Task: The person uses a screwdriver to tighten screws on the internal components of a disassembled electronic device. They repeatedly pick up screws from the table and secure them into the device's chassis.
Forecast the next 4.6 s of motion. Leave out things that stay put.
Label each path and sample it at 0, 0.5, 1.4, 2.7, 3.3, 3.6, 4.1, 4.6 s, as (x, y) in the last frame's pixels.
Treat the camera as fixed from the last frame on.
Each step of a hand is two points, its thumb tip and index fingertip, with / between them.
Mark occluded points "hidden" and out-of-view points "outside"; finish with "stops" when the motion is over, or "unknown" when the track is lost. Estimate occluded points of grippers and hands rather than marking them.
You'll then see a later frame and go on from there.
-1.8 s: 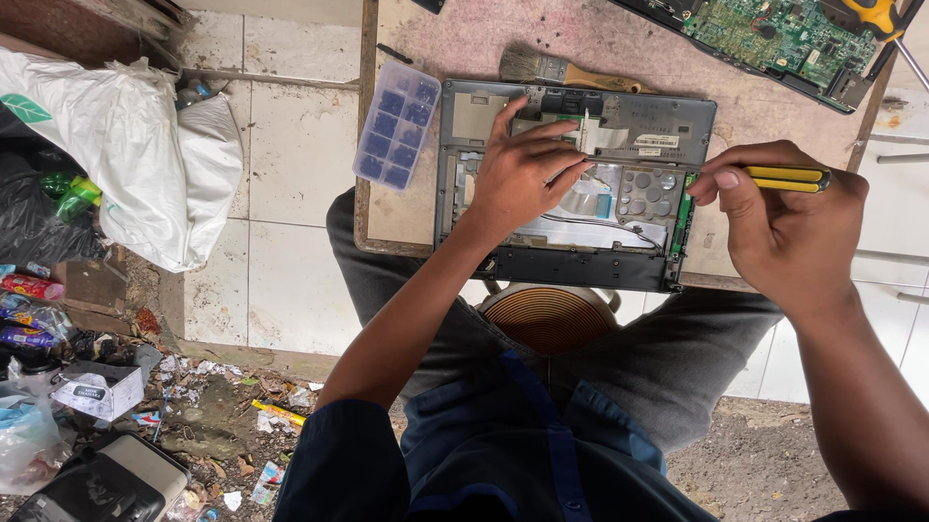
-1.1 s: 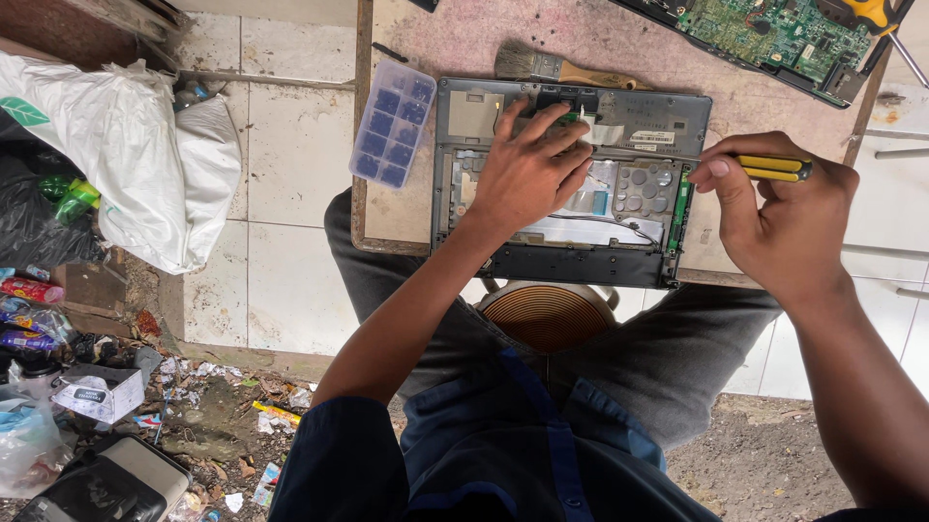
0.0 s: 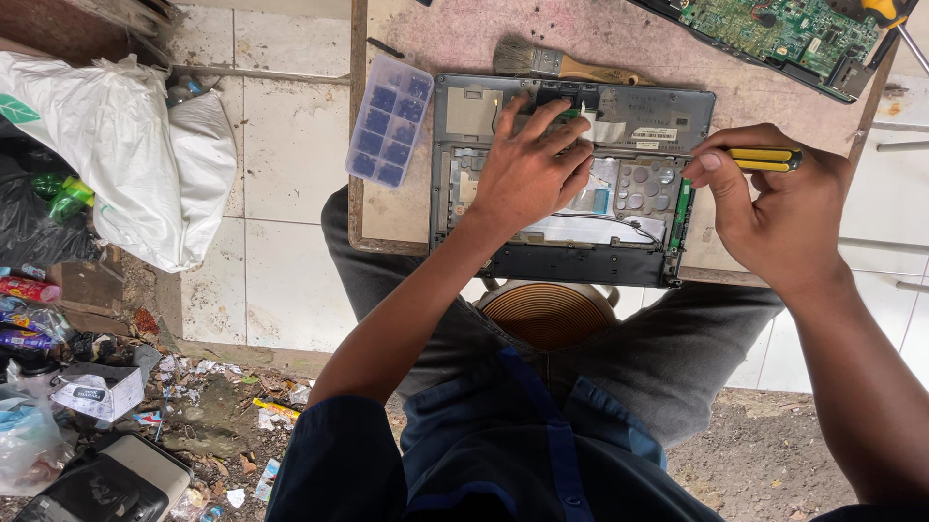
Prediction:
yellow and black long-shaft screwdriver: (726, 157) (689, 140) hidden hidden hidden hidden (652, 107) (672, 90)
left hand: (589, 156)/(577, 152) (641, 159)/(641, 143) (648, 130)/(630, 156) (675, 136)/(650, 152) (641, 123)/(634, 147) (659, 135)/(652, 154) (613, 134)/(607, 153) (641, 129)/(614, 150)
right hand: (708, 146)/(697, 165) (672, 128)/(659, 154) (661, 98)/(717, 135) (681, 82)/(711, 128) (667, 120)/(684, 94) (663, 114)/(721, 102) (627, 111)/(684, 92) (641, 87)/(702, 91)

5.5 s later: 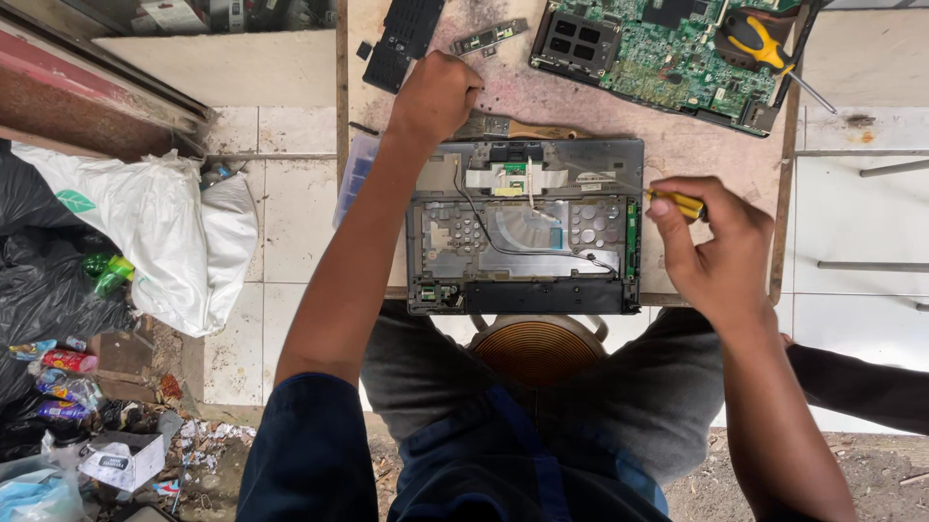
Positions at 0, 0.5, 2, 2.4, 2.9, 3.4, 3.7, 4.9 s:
yellow and black long-shaft screwdriver: (656, 197) (652, 209) (641, 242) (636, 246) (648, 252) (643, 259) (642, 259) (597, 258)
left hand: (470, 86)/(452, 106) (481, 89)/(474, 77) (476, 182)/(465, 164) (482, 190)/(459, 159) (480, 193)/(459, 168) (473, 193)/(457, 170) (476, 193)/(461, 174) (488, 193)/(485, 180)
right hand: (658, 201)/(660, 189) (663, 215)/(664, 204) (668, 251)/(664, 240) (660, 255)/(658, 244) (675, 263)/(671, 251) (668, 269)/(665, 259) (666, 271)/(664, 258) (608, 270)/(619, 260)

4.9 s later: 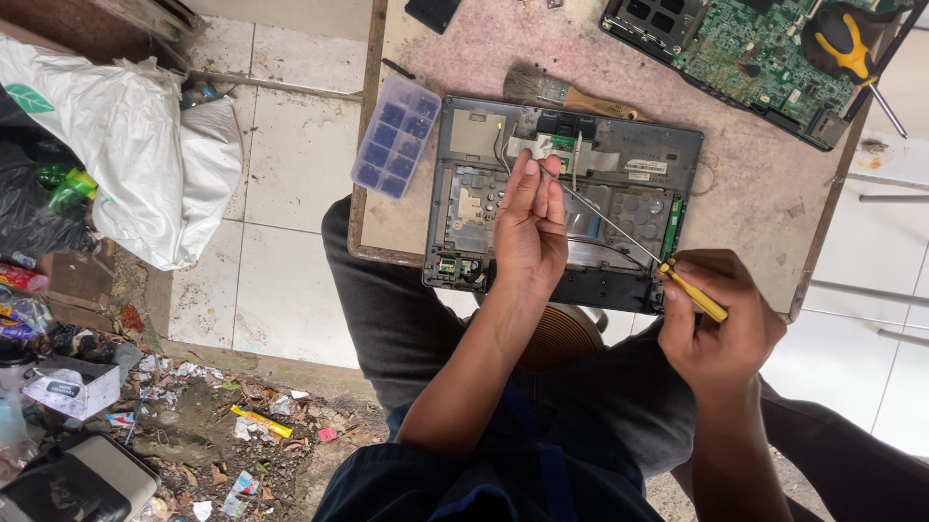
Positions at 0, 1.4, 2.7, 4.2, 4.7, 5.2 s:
yellow and black long-shaft screwdriver: (662, 265) (682, 259) (694, 254) (664, 157) (652, 143) (643, 143)
left hand: (533, 170)/(526, 154) (537, 158)/(533, 139) (536, 162)/(529, 136) (541, 189)/(539, 157) stops
right hand: (672, 280)/(687, 271) (698, 272)/(709, 268) (711, 266)/(725, 260) (672, 160)/(689, 153) (662, 147)/(676, 137) (653, 144)/(665, 134)

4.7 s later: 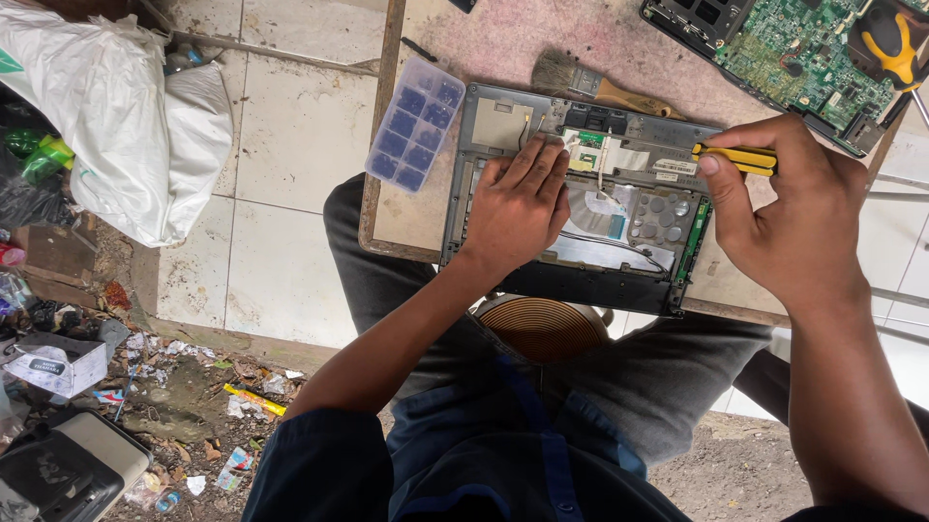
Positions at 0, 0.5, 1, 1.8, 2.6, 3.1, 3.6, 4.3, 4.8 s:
yellow and black long-shaft screwdriver: (700, 151) (691, 151) (684, 148) (745, 170) (754, 164) (793, 187) (835, 231) (815, 296) (818, 303)
left hand: (567, 188)/(566, 154) (566, 187)/(566, 156) (566, 188)/(567, 155) (572, 153)/(569, 129) (560, 142)/(561, 126) (570, 117)/(561, 133) (599, 127)/(606, 126) (576, 192)/(579, 198) (577, 198)/(579, 200)
right hand: (710, 155)/(727, 146) (701, 152)/(717, 142) (694, 148)/(705, 139) (763, 177)/(786, 160) (774, 166)/(795, 152) (809, 184)/(826, 182) (875, 237)/(875, 239) (857, 317)/(859, 305) (860, 326)/(865, 312)

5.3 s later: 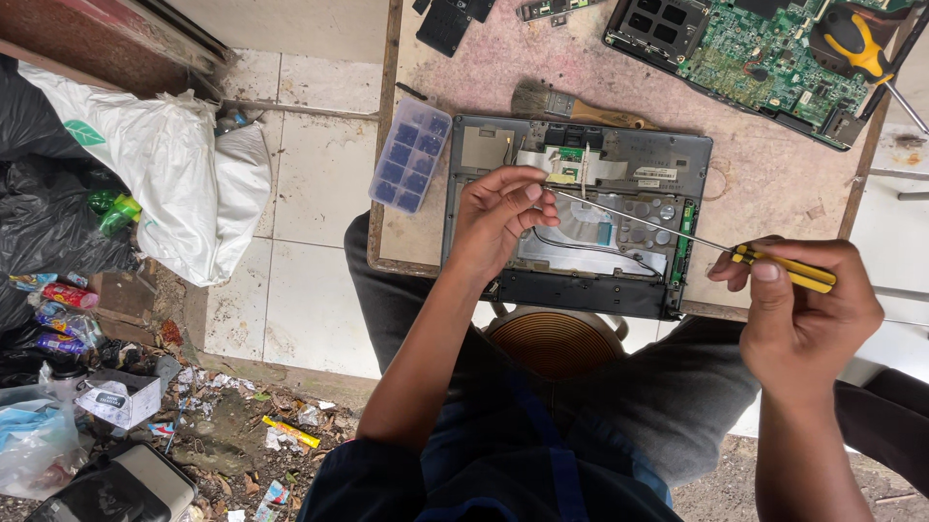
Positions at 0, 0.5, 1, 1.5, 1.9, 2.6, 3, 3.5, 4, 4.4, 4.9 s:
yellow and black long-shaft screwdriver: (736, 254) (712, 176) (661, 150) (648, 143) (650, 144) (654, 141) (679, 156) (675, 164) (672, 167) (664, 171) (645, 177)
left hand: (539, 194)/(545, 177) (549, 205)/(550, 172) (546, 204)/(550, 170) (548, 207)/(549, 170) (547, 206)/(549, 170) (544, 204)/(549, 174) (533, 180)/(517, 158) (533, 180)/(527, 163) (531, 181)/(528, 169) (532, 183)/(530, 173) (535, 185)/(534, 176)
right hand: (765, 256)/(769, 255) (728, 171)/(744, 170) (671, 149)/(683, 140) (658, 141)/(668, 134) (659, 143)/(668, 136) (663, 138)/(679, 126) (695, 151)/(711, 140) (690, 163)/(705, 155) (684, 165)/(700, 154) (673, 164)/(687, 156) (656, 182)/(668, 161)

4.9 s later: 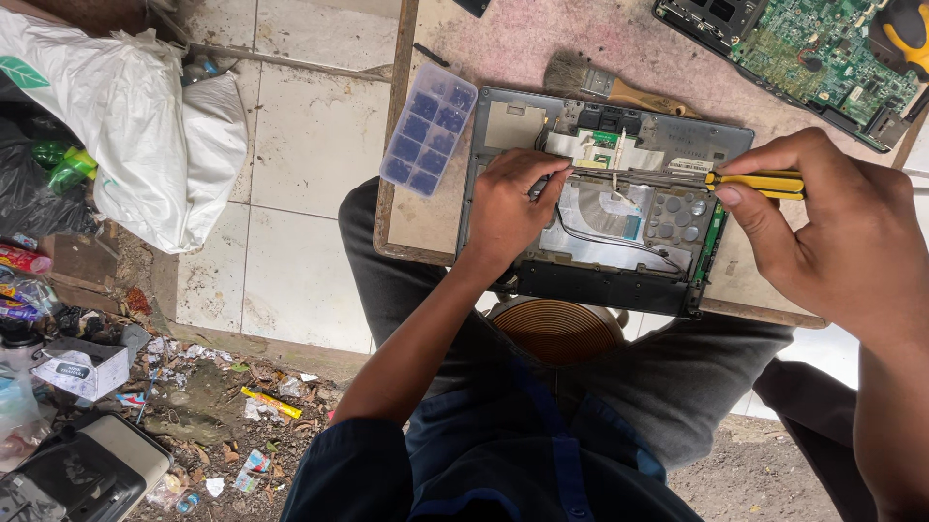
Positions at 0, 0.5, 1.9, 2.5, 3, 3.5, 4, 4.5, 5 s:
yellow and black long-shaft screwdriver: (711, 180) (680, 191) (717, 182) (723, 132) (832, 152) (861, 187) (876, 198) (868, 210) (872, 215)
left hand: (567, 173)/(569, 163) (563, 174)/(568, 167) (571, 174)/(571, 148) (583, 176)/(574, 155) (600, 170)/(605, 161) (604, 148)/(617, 163) (610, 144)/(618, 165) (621, 150)/(627, 172) (638, 183)/(648, 169)
right hand: (725, 187)/(740, 164) (678, 205)/(705, 192) (734, 165)/(754, 168) (736, 114)/(759, 118) (870, 140)/(869, 143) (901, 175)/(909, 188) (918, 188)/(926, 199) (904, 194)/(901, 210) (909, 204)/(914, 219)

